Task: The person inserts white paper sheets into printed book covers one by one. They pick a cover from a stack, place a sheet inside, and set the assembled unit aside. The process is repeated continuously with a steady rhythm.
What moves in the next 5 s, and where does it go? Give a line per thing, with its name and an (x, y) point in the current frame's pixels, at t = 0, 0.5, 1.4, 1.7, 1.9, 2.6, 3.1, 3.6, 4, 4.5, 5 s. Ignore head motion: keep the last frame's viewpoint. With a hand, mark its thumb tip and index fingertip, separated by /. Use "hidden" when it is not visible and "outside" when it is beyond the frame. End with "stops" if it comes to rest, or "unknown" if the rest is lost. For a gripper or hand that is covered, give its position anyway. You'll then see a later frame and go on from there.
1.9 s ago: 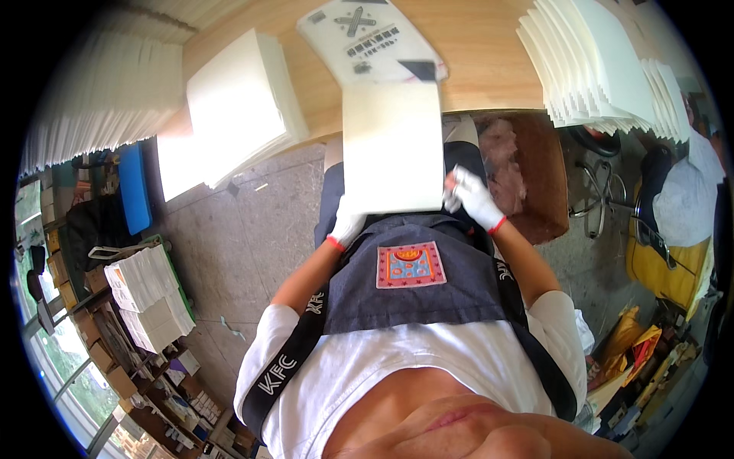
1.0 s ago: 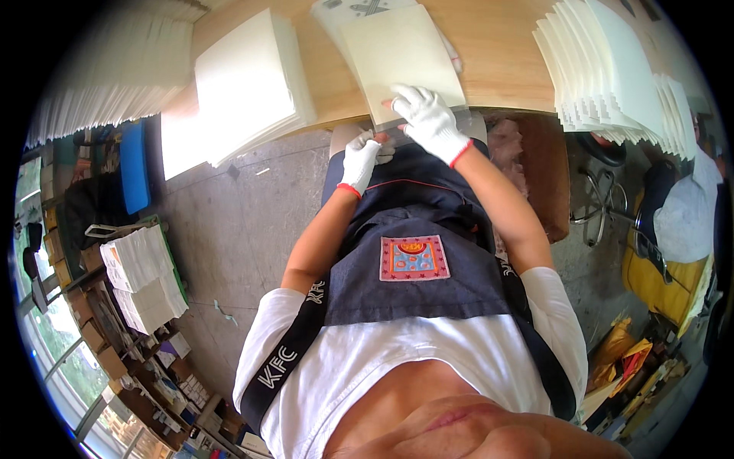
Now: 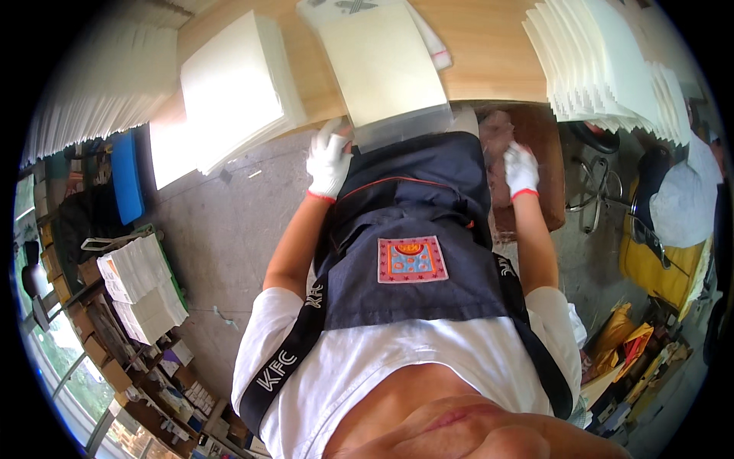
white paper sheets: (384, 63) (375, 73) (231, 85) stops
white paper sheets: (619, 55) (619, 55) (619, 55) (619, 55) (629, 72) (640, 46) (454, 102) (450, 85) (446, 91) (427, 97) (375, 51)
clear printed plastic cover: (385, 68) (375, 73) (231, 85) stops
clear printed plastic cover: hidden (380, 22) (380, 22) (380, 22) (380, 22) (378, 24) (374, 21) (372, 19) (371, 21) (388, 46) (375, 51)
left hand: (349, 141)/(347, 136) (342, 123)/(337, 130) (204, 158)/(201, 147) (269, 171)/(266, 162) (290, 147)/(293, 137) (379, 82)/(377, 62) (354, 70)/(359, 61) (355, 58)/(368, 49) (403, 73)/(363, 58) (429, 133)/(426, 119) (409, 114)/(411, 113)
right hand: (517, 146)/(515, 136) (437, 103)/(443, 108) (320, 72)/(320, 88) (612, 116)/(599, 110) (632, 117)/(621, 108) (659, 97)/(651, 87) (511, 139)/(503, 126) (480, 138)/(480, 124) (473, 151)/(471, 143) (445, 152)/(442, 148) (399, 82)/(388, 83)

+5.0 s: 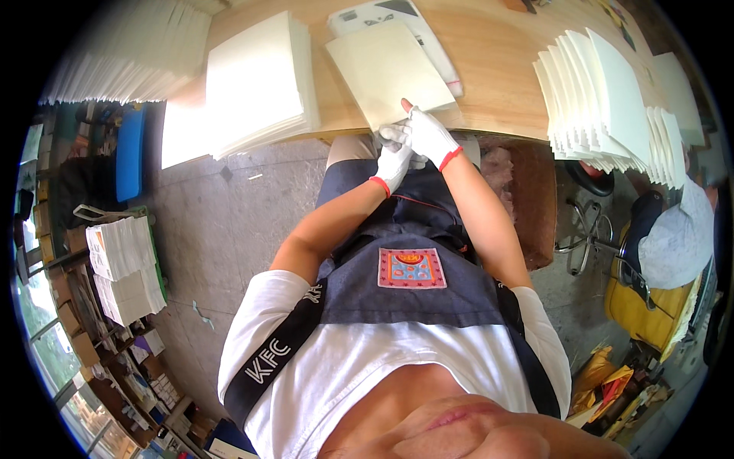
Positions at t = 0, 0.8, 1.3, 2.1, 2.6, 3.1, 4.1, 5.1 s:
white paper sheets: (390, 75) (382, 85) (383, 86) (277, 65) (252, 85) stops
white paper sheets: (619, 92) (619, 92) (619, 92) (619, 92) (619, 92) (625, 105) (464, 130) (442, 120)
clear printed plastic cover: (390, 75) (383, 90) (382, 88) (277, 65) (252, 85) stops
left hand: (413, 138)/(416, 138) (360, 154)/(366, 157) (366, 150)/(360, 150) (221, 134)/(221, 118) (234, 178)/(233, 168) (335, 152)/(338, 145) (372, 93)/(375, 84) (412, 110)/(424, 108)
right hand: (408, 107)/(397, 107) (452, 144)/(450, 140) (432, 144)/(435, 125) (344, 104)/(339, 105) (491, 100)/(472, 103) (624, 145)/(614, 135) (510, 170)/(500, 156) (458, 174)/(455, 167)

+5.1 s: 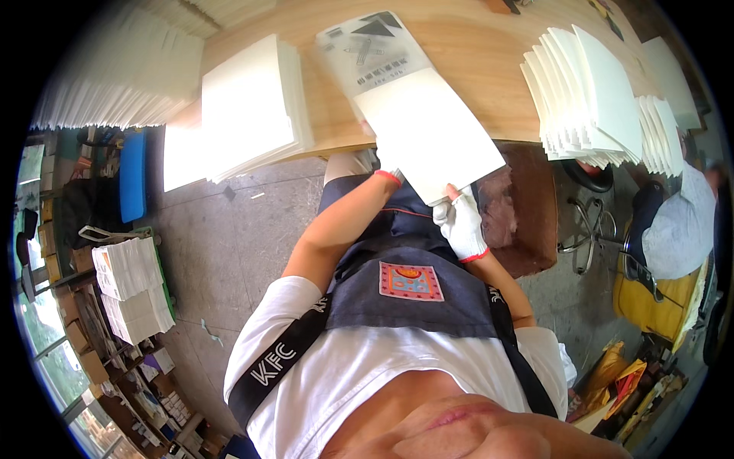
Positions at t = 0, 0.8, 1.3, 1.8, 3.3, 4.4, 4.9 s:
white paper sheets: (430, 132) (383, 88) (379, 95) (379, 97) (248, 89) (246, 106) (246, 106)
clear printed plastic cover: (378, 63) (384, 93) (380, 100) (379, 102) (248, 89) (246, 106) (246, 106)
clear printed plastic cover: hidden (422, 71) (422, 71) (422, 71) (422, 71) (422, 71) (385, 64)
left hand: (403, 123)/(415, 120) (366, 162)/(369, 160) (353, 169)/(358, 170) (352, 167)/(356, 171) (203, 161)/(211, 152) (331, 166)/(335, 154) (370, 111)/(373, 95)
right hand: (451, 184)/(448, 177) (392, 161)/(388, 156) (462, 154)/(463, 153) (378, 172)/(377, 166) (321, 112)/(319, 107) (620, 133)/(618, 125) (631, 140)/(622, 131)

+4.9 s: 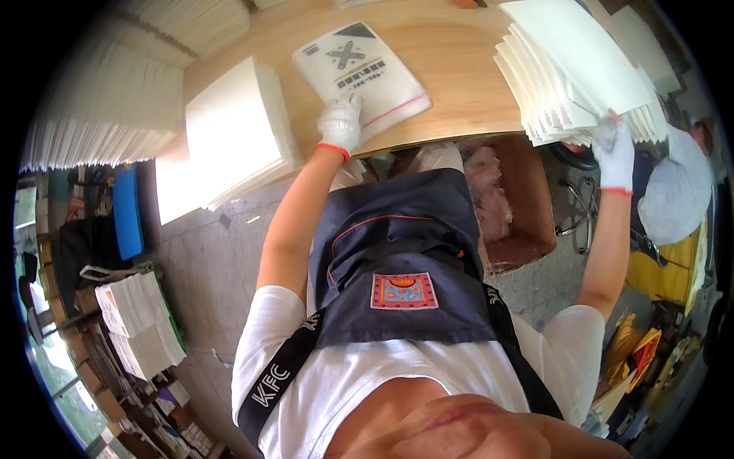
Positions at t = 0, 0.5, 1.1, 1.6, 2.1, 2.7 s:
white paper sheets: (577, 55) (430, 133) (418, 131) (400, 148) (358, 106) (357, 117)
clear printed plastic cover: (360, 76) (352, 75) (349, 74) (367, 101) (360, 108) (360, 121)
thin adhesive backing strip: hidden hidden hidden hidden (395, 156) (506, 157)
left hand: (352, 123)/(352, 108) (342, 116)/(347, 109) (358, 126)/(330, 112) (418, 182)/(413, 165) (386, 178)/(388, 173) (341, 190)/(341, 189)
right hand: (609, 112)/(599, 104) (483, 176)/(475, 160) (451, 186)/(447, 177) (427, 201)/(421, 193) (381, 154)/(388, 170) (491, 153)/(487, 149)

